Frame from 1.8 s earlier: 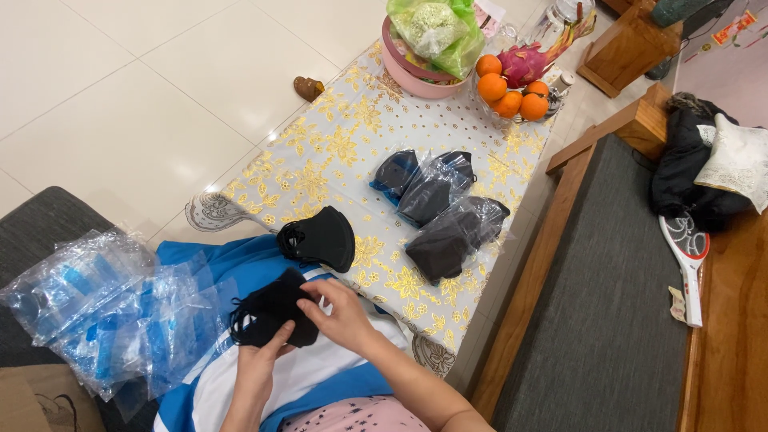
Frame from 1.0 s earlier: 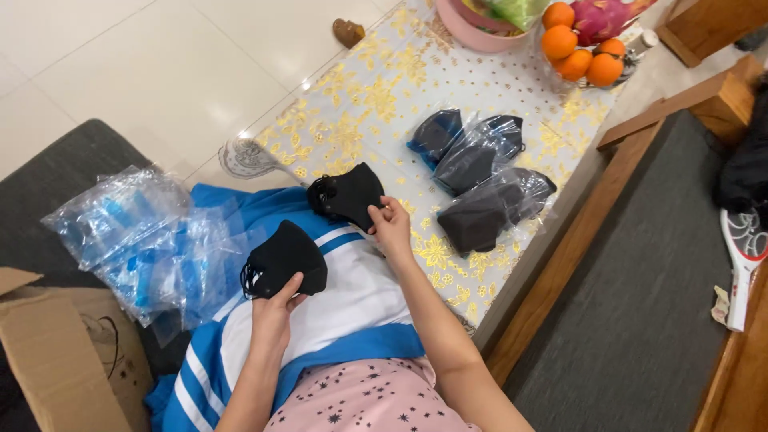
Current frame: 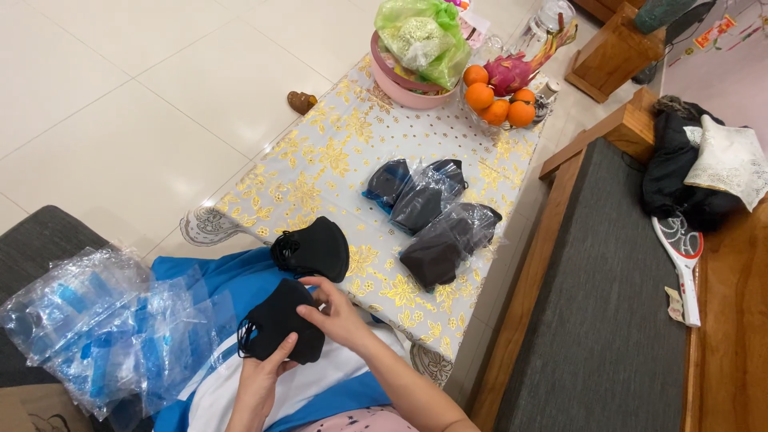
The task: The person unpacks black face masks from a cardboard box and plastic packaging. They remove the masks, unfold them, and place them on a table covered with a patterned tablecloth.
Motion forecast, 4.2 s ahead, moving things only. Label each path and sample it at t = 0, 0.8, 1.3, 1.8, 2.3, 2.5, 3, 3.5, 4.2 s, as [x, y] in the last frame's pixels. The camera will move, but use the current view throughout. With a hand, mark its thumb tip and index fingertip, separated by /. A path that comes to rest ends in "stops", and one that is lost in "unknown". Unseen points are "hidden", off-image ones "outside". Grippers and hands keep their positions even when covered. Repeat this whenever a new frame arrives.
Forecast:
bunch of black face masks: [283, 323] [287, 337] [260, 323] [259, 325] [254, 324] [253, 325] [262, 323] [287, 323] [290, 339]
black face mask: hidden hidden [270, 308] [292, 264] [314, 246] [316, 249] [316, 245] hidden hidden
left hand: [294, 335]/[283, 316] [300, 346]/[293, 330] [279, 331]/[270, 317] [275, 334]/[260, 319] [270, 338]/[256, 324] [274, 332]/[257, 322] [276, 335]/[259, 316] [298, 336]/[287, 315] [302, 348]/[296, 335]
right hand: [299, 308]/[298, 283] [302, 303]/[298, 302] [291, 327]/[289, 318] [311, 280]/[318, 273] [333, 256]/[339, 248] [334, 258]/[340, 250] [334, 256]/[348, 245] [300, 314]/[298, 279] [302, 304]/[301, 304]

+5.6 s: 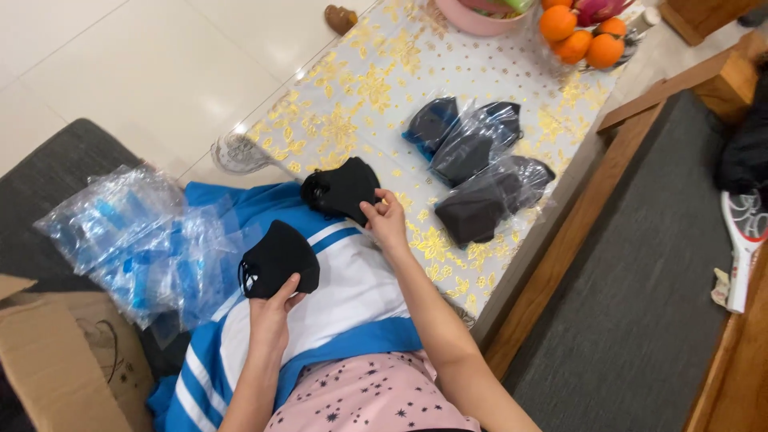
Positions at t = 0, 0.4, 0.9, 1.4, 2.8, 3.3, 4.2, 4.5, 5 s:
bunch of black face masks: [280, 262] [289, 259] [311, 261] [314, 273] [278, 260] [286, 259] [311, 268] [312, 275] [289, 259]
left hand: [299, 271]/[284, 256] [304, 274]/[282, 250] [321, 276]/[313, 255] [326, 285]/[320, 266] [294, 274]/[272, 252] [302, 273]/[278, 249] [323, 282]/[317, 265] [326, 284]/[320, 272] [308, 269]/[299, 253]
right hand: [363, 204]/[372, 193] [365, 202]/[380, 189] [331, 252]/[328, 226] [333, 247]/[325, 230] [366, 196]/[372, 188] [365, 199]/[375, 183] [330, 253]/[323, 225] [332, 247]/[328, 244] [321, 266]/[321, 255]

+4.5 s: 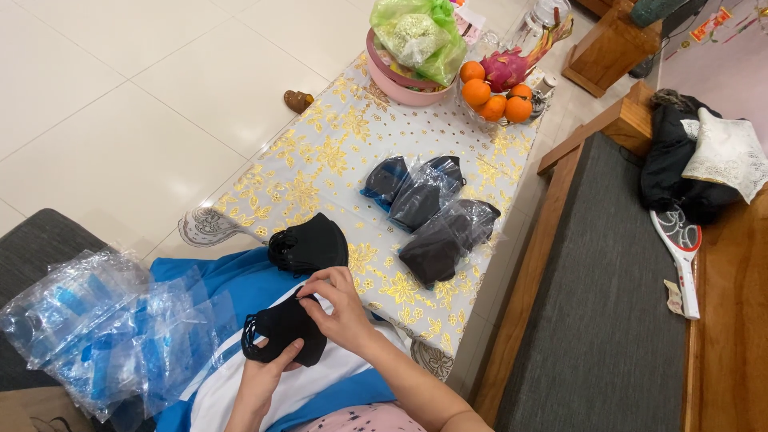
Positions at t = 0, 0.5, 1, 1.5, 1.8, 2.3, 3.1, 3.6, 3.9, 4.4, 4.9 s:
bunch of black face masks: [286, 331] [261, 319] [261, 325] [243, 322] [250, 324] [267, 320] [281, 333] [261, 320] [262, 325] [252, 323] [260, 322]
black face mask: hidden [271, 304] [269, 306] [314, 245] [316, 246] hidden hidden hidden hidden hidden hidden
black face mask: hidden hidden hidden hidden hidden hidden hidden [269, 307] [271, 310] [317, 244] [317, 244]
left hand: [300, 340]/[294, 330] [281, 327]/[272, 313] [280, 330]/[261, 313] [264, 331]/[249, 319] [270, 334]/[246, 316] [283, 334]/[268, 315] [298, 339]/[292, 327] [281, 330]/[270, 313] [286, 335]/[272, 317] [269, 332]/[256, 320] [274, 334]/[259, 319]
right hand: [302, 299]/[298, 297] [293, 320]/[293, 310] [296, 305]/[296, 305] [329, 255]/[331, 247] [335, 252]/[339, 242] [303, 287]/[302, 268] [298, 303]/[290, 301] [291, 326]/[290, 315] [299, 317]/[298, 315] [334, 254]/[336, 253] [337, 254]/[343, 243]

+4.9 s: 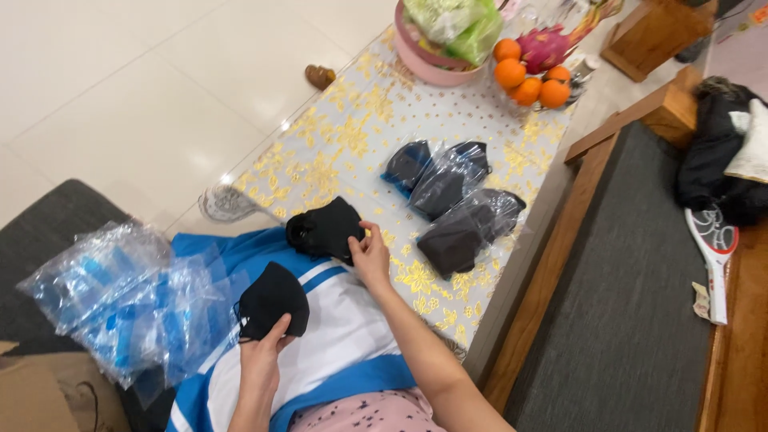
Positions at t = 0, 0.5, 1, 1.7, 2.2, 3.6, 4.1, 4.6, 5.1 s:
bunch of black face masks: [274, 302] [283, 300] [298, 310] [280, 306] [281, 308] [281, 299] [286, 297] [281, 305] [330, 223]
black face mask: hidden hidden hidden [288, 291] [305, 259] [331, 226] hidden hidden hidden
left hand: [287, 316]/[273, 299] [295, 316]/[284, 298] [309, 322]/[304, 307] [296, 312]/[287, 297] [295, 314]/[289, 304] [293, 315]/[284, 304] [299, 313]/[291, 302] [283, 308]/[275, 313] [281, 307]/[283, 298]
right hand: [353, 239]/[359, 227] [322, 261]/[322, 252] [315, 290]/[306, 264] [307, 307]/[305, 297] [320, 267]/[336, 272] [346, 235]/[361, 220] [308, 288]/[308, 286] [304, 298]/[303, 297] [345, 231]/[352, 220]

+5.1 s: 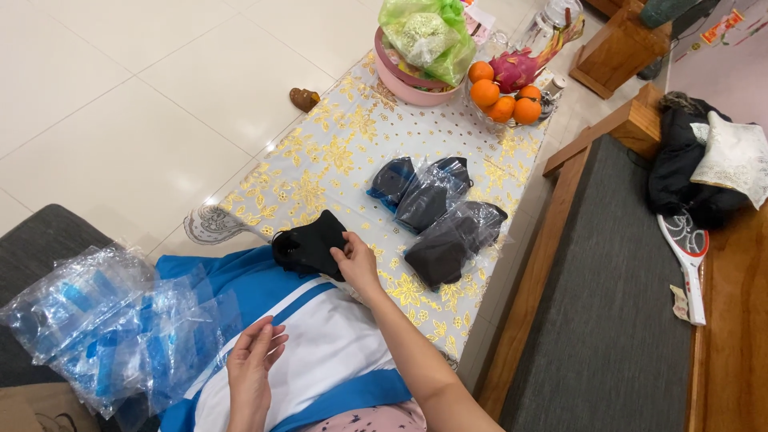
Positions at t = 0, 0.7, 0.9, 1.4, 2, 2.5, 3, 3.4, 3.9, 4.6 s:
stack of black face masks: [312, 248] [315, 247] [314, 247] [322, 246] [328, 247] [327, 246] [326, 250] [325, 251] [319, 277] [297, 300]
left hand: [269, 326]/[270, 317] [291, 294]/[293, 282] [296, 273]/[296, 259] [314, 248]/[298, 198] [325, 259]/[331, 217] [319, 259]/[342, 222] [323, 267]/[340, 227] [318, 266]/[334, 224] [321, 269]/[301, 242] [268, 285]/[291, 275]
right hand: [332, 248]/[339, 236] [331, 250]/[350, 233] [329, 251]/[348, 238] [326, 256]/[340, 236] [339, 265]/[345, 239] [344, 263]/[346, 240] [342, 266]/[344, 243] [343, 267]/[344, 247] [324, 285]/[325, 268] [309, 304]/[309, 284]

